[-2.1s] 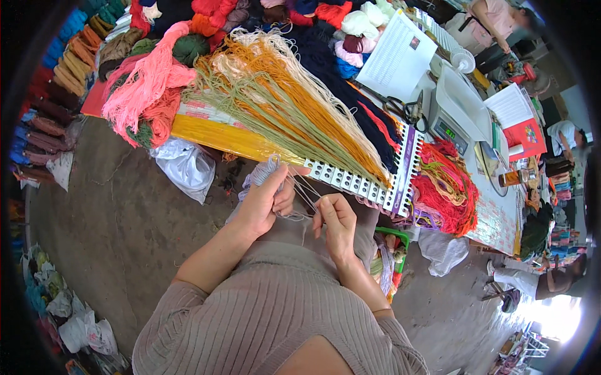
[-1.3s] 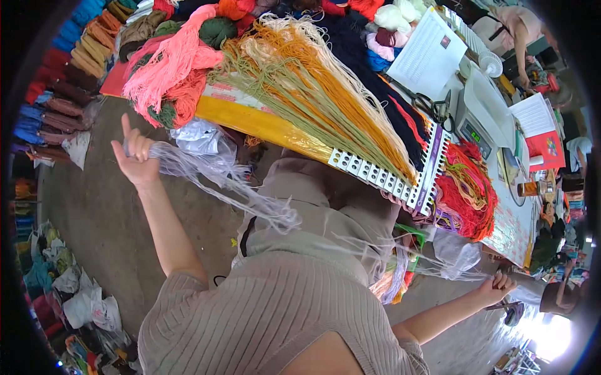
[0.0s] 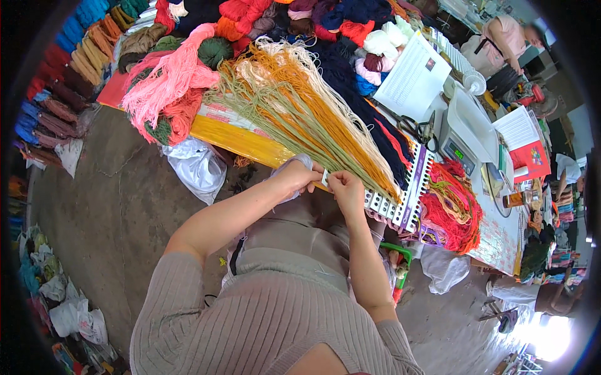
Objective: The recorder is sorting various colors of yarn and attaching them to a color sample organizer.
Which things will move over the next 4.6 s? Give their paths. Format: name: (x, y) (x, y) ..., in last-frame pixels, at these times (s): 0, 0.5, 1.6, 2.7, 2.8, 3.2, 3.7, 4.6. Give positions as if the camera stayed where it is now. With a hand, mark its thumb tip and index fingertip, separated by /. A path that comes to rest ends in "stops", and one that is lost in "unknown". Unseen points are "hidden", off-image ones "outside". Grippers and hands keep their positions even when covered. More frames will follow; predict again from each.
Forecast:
lavender yarn bundle: (297, 165) (260, 165) (287, 166) (201, 130) (219, 141) (299, 190) (282, 176) (182, 173)
left hand: (323, 177)/(326, 177) (271, 123)/(281, 123) (313, 175)/(312, 167) (207, 114)/(210, 119) (227, 122)/(237, 120) (310, 171)/(332, 180) (294, 159)/(314, 165) (133, 153)/(145, 137)
right hand: (333, 177)/(332, 179) (330, 178)/(330, 182) (318, 180)/(331, 176) (317, 183)/(327, 178) (327, 182)/(331, 179) (319, 191)/(314, 195) (334, 196)/(325, 205) (507, 295)/(502, 293)

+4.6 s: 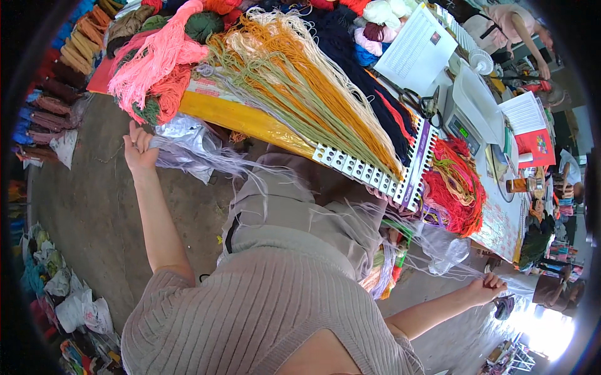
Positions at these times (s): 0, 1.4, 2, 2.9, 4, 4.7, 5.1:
lavender yarn bundle: (174, 153) (290, 129) (242, 121) (304, 170) (279, 148) stops
left hand: (124, 137)/(134, 119) (317, 133)/(317, 136) (250, 87)/(253, 92) (312, 145)/(336, 160) (314, 145)/(323, 145) (310, 144)/(325, 139) (297, 133)/(320, 140)
right hand: (508, 287)/(504, 284) (338, 157)/(340, 161) (338, 153)/(338, 159) (327, 172)/(321, 176) (324, 182)/(319, 184) (334, 181)/(327, 187) (343, 180)/(331, 190)

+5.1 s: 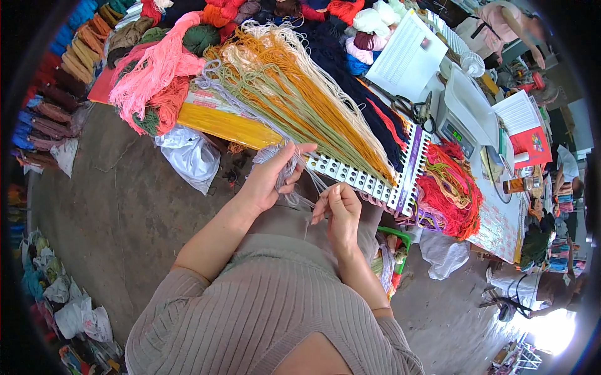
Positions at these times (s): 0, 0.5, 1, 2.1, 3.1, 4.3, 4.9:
lavender yarn bundle: (274, 157) (274, 155) (195, 163) (293, 156) (310, 161) (293, 184) (291, 178)
white perforated yarn organizer card: (348, 175) (348, 175) (348, 175) (364, 182) (363, 182) (355, 178) (355, 178)
left hand: (290, 142)/(313, 148) (290, 145)/(312, 150) (182, 148)/(182, 153) (322, 160)/(326, 163) (333, 178)/(335, 179) (304, 157)/(330, 166) (306, 155)/(327, 162)
right hand: (336, 187)/(325, 196) (321, 195)/(318, 200) (490, 245)/(490, 235) (342, 167)/(340, 169) (340, 169)/(340, 172) (325, 183)/(317, 187) (330, 184)/(319, 187)

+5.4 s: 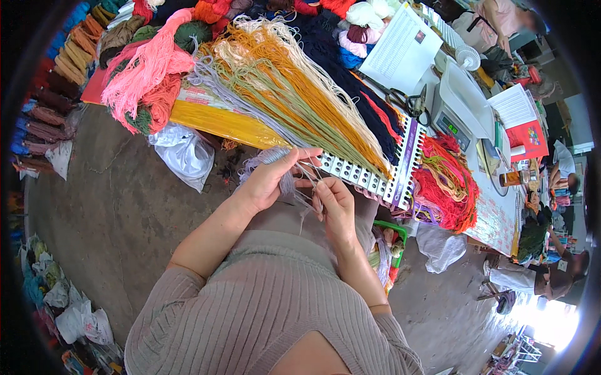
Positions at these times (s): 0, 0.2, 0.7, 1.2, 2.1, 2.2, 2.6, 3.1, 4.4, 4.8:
lavender yarn bundle: (280, 169) (280, 169) (280, 170) (274, 162) (189, 163) (228, 163) (297, 156) (286, 143) (263, 131) (234, 161)
white perforated yarn organizer card: (349, 172) (349, 172) (349, 172) (349, 172) (349, 172) (349, 172) (347, 170) (340, 167) (334, 170) (347, 172)
left hand: (296, 150)/(318, 154) (292, 148)/(316, 153) (291, 147)/(317, 151) (299, 151)/(321, 164) (223, 134)/(241, 132) (282, 141)/(299, 146) (336, 164)/(339, 168) (313, 126)/(315, 135) (287, 135)/(284, 133) (256, 144)/(281, 146)
right hand: (322, 183)/(315, 189) (322, 184)/(317, 190) (321, 186)/(317, 189) (321, 198)/(317, 202) (432, 202)/(438, 196) (385, 186)/(392, 175) (348, 165)/(348, 165) (344, 167)/(346, 170) (329, 170)/(344, 169) (326, 173)/(326, 171)

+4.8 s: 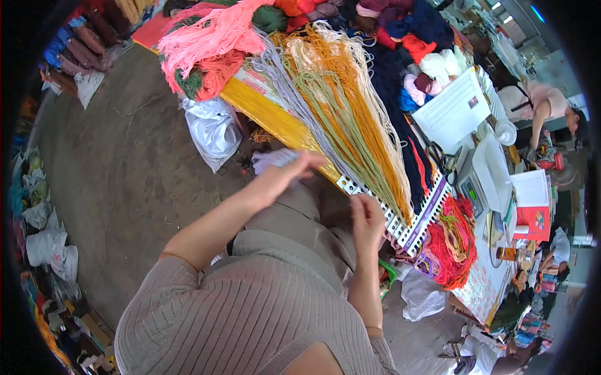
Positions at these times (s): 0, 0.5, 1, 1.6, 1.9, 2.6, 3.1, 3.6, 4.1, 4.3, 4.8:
lavender yarn bundle: (275, 160) (323, 192) (323, 189) (323, 177) (316, 173) (237, 139) (219, 124) (340, 188) (344, 170) (328, 160) (291, 137)
left hand: (305, 153)/(323, 162) (339, 170)/(361, 187) (350, 183)/(367, 198) (348, 172)/(361, 190) (342, 167)/(355, 184) (223, 101)/(224, 108) (233, 98)/(257, 101) (371, 185)/(369, 197) (366, 194)/(362, 200) (359, 138)/(363, 146) (310, 100)/(313, 102)
right hand: (355, 200)/(355, 198) (349, 207)/(344, 207) (343, 208)/(340, 206) (352, 214)/(345, 215) (358, 215)/(350, 216) (466, 295)/(462, 291) (453, 277)/(459, 275) (380, 204)/(376, 204) (375, 202)/(373, 206) stops

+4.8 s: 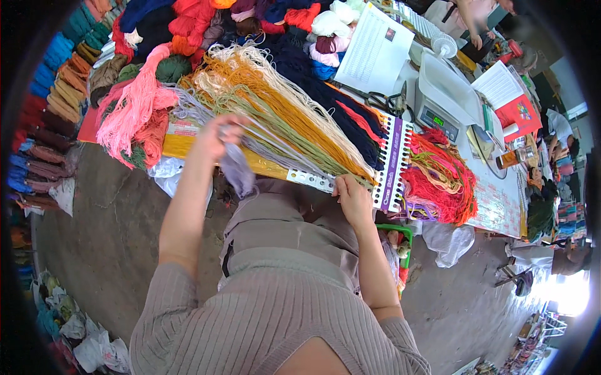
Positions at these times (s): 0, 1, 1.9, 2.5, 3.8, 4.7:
lavender yarn bundle: (235, 159) (280, 196) (268, 189) (263, 189) (303, 182) (311, 177)
white perforated yarn organizer card: (329, 184) (336, 184) (336, 184) (336, 184) (342, 184) (344, 185)
left hand: (234, 120)/(238, 120) (286, 170)/(317, 179) (278, 169)/(305, 179) (274, 174)/(290, 199) (334, 175)/(339, 184) (339, 190)/(337, 196)
right hand: (341, 180)/(340, 186) (323, 204)/(316, 210) (325, 206)/(317, 214) (323, 215)/(322, 213) (351, 182)/(350, 183) (349, 185)/(348, 189)

